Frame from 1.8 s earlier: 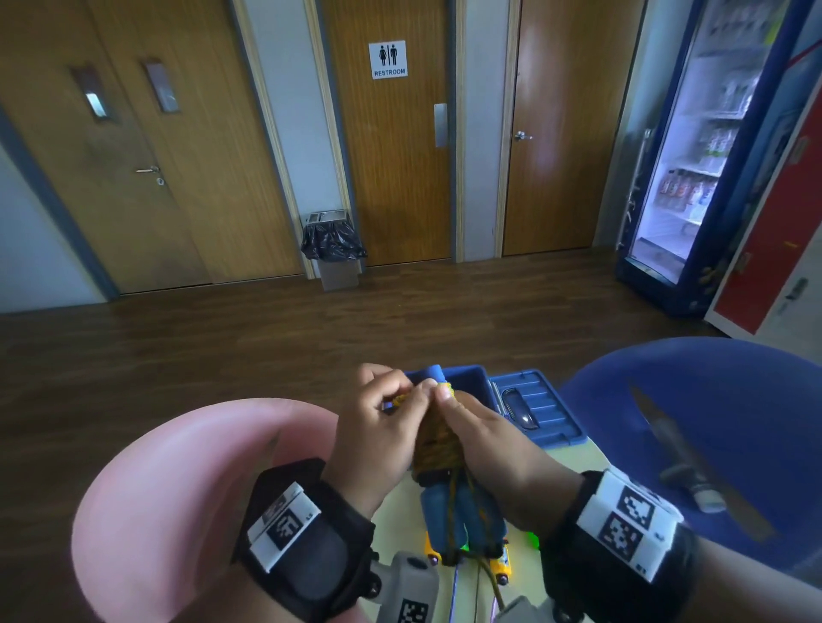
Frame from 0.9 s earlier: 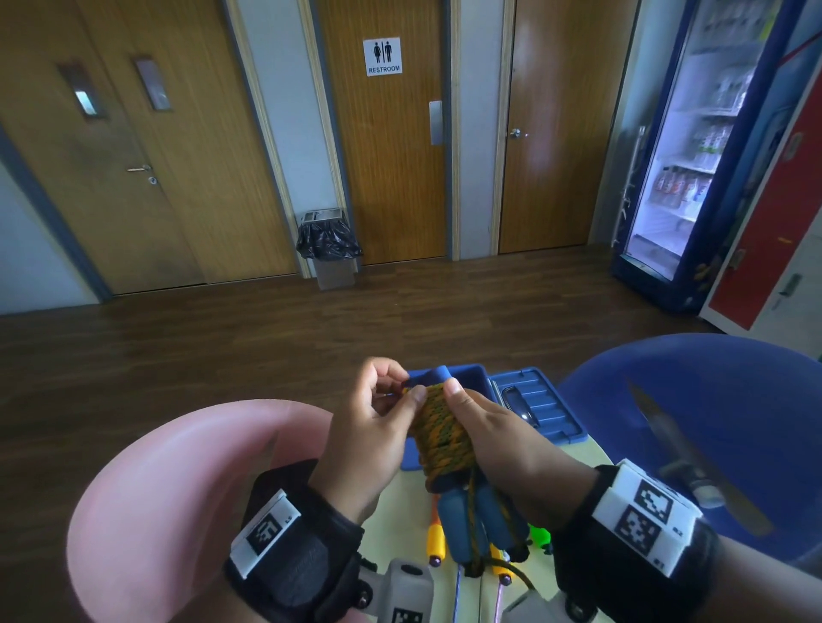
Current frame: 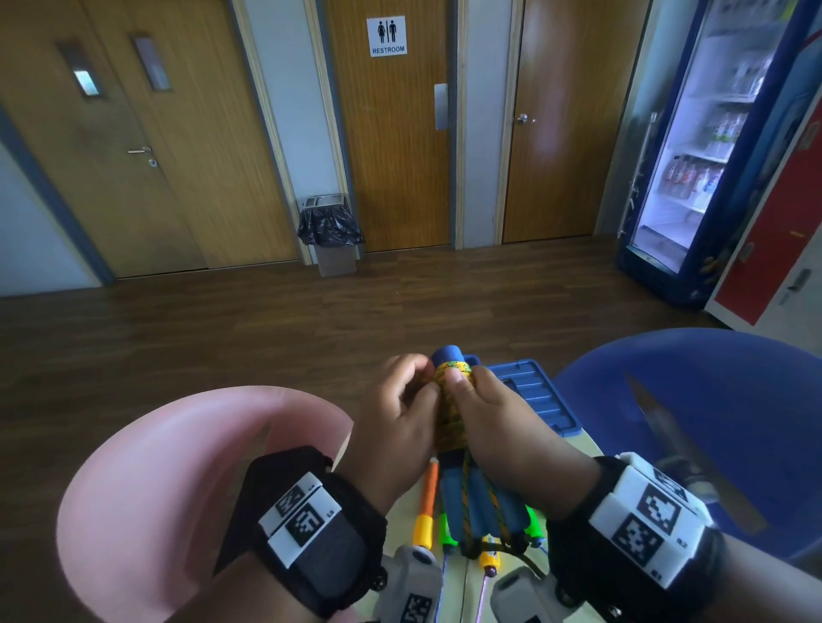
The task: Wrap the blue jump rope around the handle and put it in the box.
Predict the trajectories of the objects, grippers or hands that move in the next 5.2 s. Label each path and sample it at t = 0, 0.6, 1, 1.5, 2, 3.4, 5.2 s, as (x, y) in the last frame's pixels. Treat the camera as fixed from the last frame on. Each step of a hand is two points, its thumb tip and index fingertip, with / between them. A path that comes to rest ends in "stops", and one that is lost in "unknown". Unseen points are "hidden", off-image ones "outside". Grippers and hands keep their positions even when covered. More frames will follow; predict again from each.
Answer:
blue-handled jump rope with yellow cord: (462, 452) (523, 444) (545, 436) (548, 421) (555, 411) (555, 429) (464, 436)
left hand: (435, 385)/(443, 383) (553, 363)/(560, 369) (586, 355)/(588, 352) (605, 344)/(603, 338) (623, 344)/(629, 345) (644, 330)/(624, 329) (488, 351)/(499, 359)
right hand: (451, 362)/(448, 394) (580, 354)/(560, 373) (651, 420)/(600, 362) (658, 405)/(618, 336) (659, 391)/(667, 322) (688, 424)/(644, 416) (566, 436)/(530, 431)

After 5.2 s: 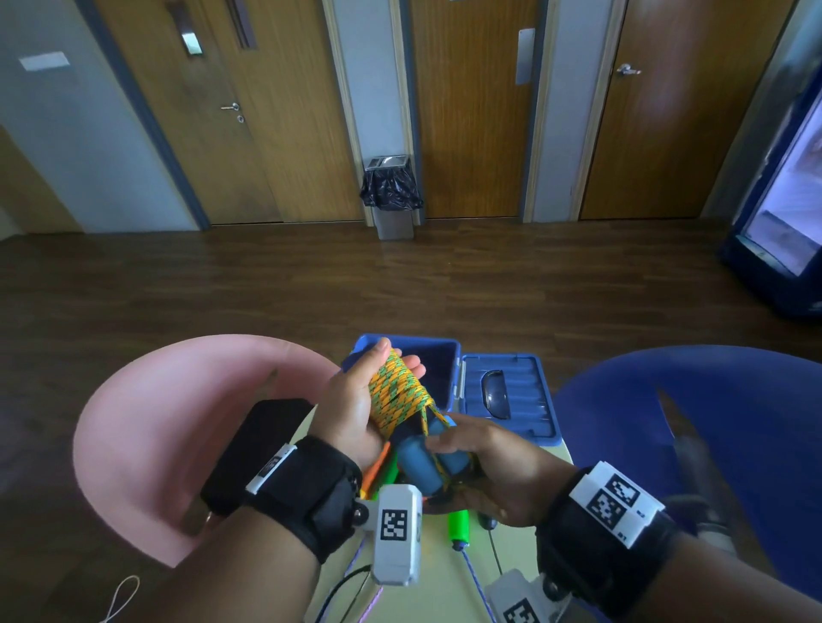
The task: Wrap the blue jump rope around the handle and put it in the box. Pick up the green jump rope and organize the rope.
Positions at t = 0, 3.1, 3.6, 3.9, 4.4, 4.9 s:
blue-handled jump rope with yellow cord: (414, 421) (432, 390) stops
green-handled jump rope: hidden hidden hidden hidden (533, 516) (526, 610)

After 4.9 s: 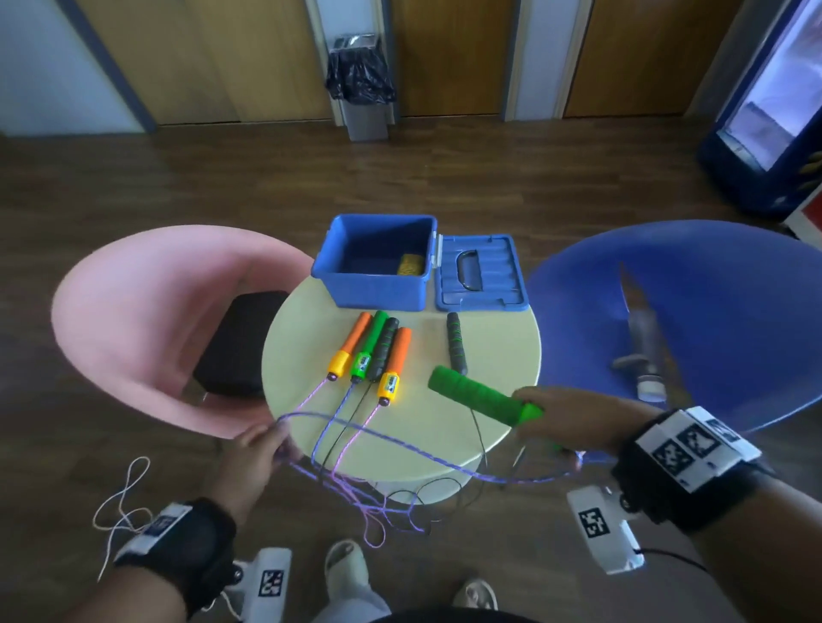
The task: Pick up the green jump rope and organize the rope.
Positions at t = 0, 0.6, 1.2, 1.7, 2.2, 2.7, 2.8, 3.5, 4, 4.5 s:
green-handled jump rope: (488, 399) (424, 281) (372, 377) (532, 229) (580, 233) (455, 424) (440, 386) (421, 387) (449, 369) (395, 327)
left hand: (288, 425)/(290, 449) (325, 444)/(316, 472) (399, 424)/(401, 442) (341, 466)/(338, 497) (328, 466)/(330, 486) (340, 438)/(352, 450) (356, 439)/(368, 455) (374, 423)/(353, 447) (333, 437)/(322, 457) (386, 329)/(405, 341)
right hand: (511, 441)/(512, 428) (432, 339)/(422, 336) (390, 416)/(395, 416) (522, 266)/(507, 267) (552, 265)/(555, 268) (494, 439)/(493, 430) (473, 421)/(472, 412) (453, 421)/(460, 421) (470, 410)/(468, 418) (377, 339)/(369, 358)

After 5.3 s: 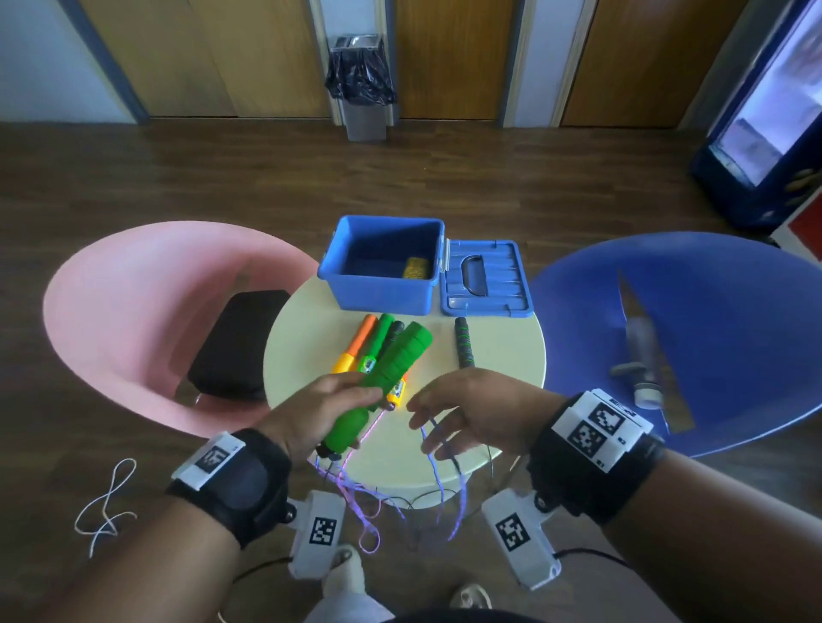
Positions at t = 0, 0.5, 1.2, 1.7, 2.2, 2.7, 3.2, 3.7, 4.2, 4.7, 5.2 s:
green-handled jump rope: (378, 388) (435, 387) (430, 467) (473, 485) (473, 496) (486, 492) (564, 469) (537, 391) (595, 286) (527, 420) (610, 348)
black-handled jump rope: (464, 343) (464, 343) (464, 343) (464, 343) (464, 343) (467, 356) (458, 357) (467, 340) (459, 359) stops
left hand: (384, 392)/(395, 394) (439, 387)/(441, 406) (435, 475)/(420, 484) (471, 504)/(455, 514) (474, 517)/(475, 509) (472, 490)/(468, 500) (453, 485)/(456, 497) (452, 479)/(446, 493) (499, 479)/(494, 493) (493, 460)/(479, 465) (345, 534)/(341, 561)
right hand: (426, 402)/(412, 416) (452, 412)/(445, 396) (486, 487)/(483, 485) (503, 475)/(489, 484) (485, 486)/(485, 485) (492, 483)/(486, 486) (577, 488)/(565, 502) (568, 429)/(545, 421) (639, 336)/(586, 331) (542, 490)/(531, 472) (580, 397)/(513, 370)

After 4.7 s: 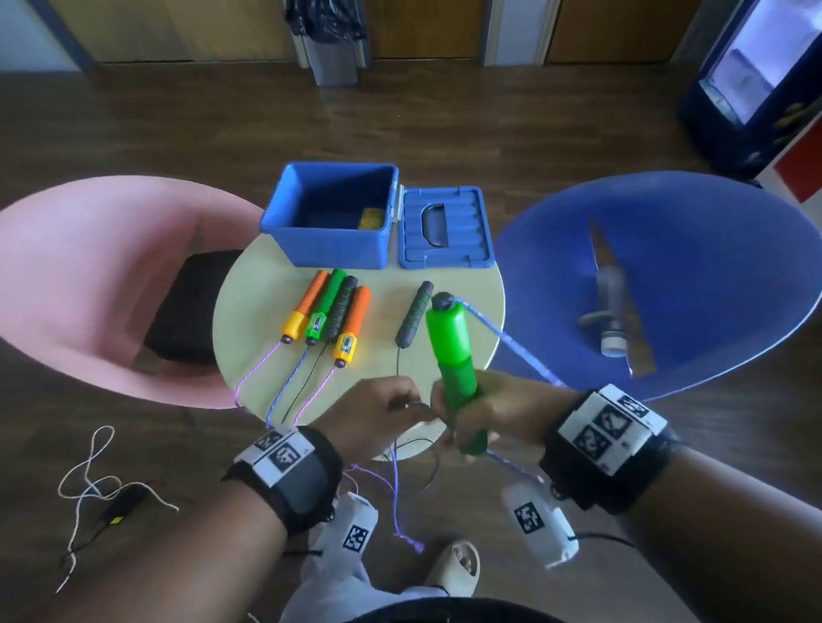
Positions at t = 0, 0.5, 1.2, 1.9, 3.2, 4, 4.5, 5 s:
green-handled jump rope: (457, 370) (547, 292) (420, 328) (394, 342) (243, 378) (240, 307) (318, 301) (387, 324)
left hand: (427, 411)/(412, 418) (292, 489)/(285, 514) (323, 440)/(303, 461) (373, 419)/(378, 422) (289, 425)/(271, 460) (183, 370)/(170, 388) (153, 359)/(168, 364) (204, 432)/(211, 453)
right hand: (462, 440)/(451, 422) (493, 341)/(436, 317) (386, 336)/(374, 356) (409, 387)/(414, 380) (273, 435)/(281, 424) (213, 353)/(237, 355) (293, 328)/(319, 352) (354, 372)/(379, 379)

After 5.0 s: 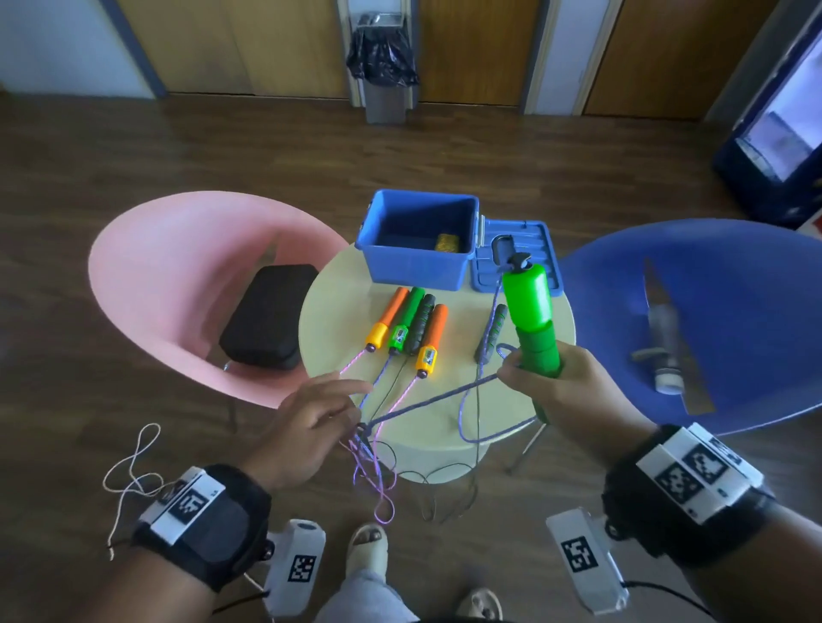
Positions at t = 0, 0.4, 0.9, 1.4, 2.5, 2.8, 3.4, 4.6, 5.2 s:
green-handled jump rope: (534, 329) (561, 359) (592, 363) (598, 324) (452, 395) (448, 472) (404, 457) (312, 406) (430, 303)
left hand: (361, 413)/(361, 434) (386, 416)/(392, 438) (408, 429)/(400, 459) (378, 422)/(380, 418) (413, 523)/(412, 526) (389, 501)/(388, 509) (343, 431)/(348, 433) (306, 393)/(298, 388) (349, 365)/(342, 385)
right hand: (500, 370)/(519, 378) (538, 420)/(549, 420) (563, 412)/(590, 423) (552, 369)/(568, 387) (468, 456)/(491, 447) (480, 507)/(490, 506) (407, 477)/(403, 471) (349, 433)/(351, 408) (410, 323)/(416, 320)

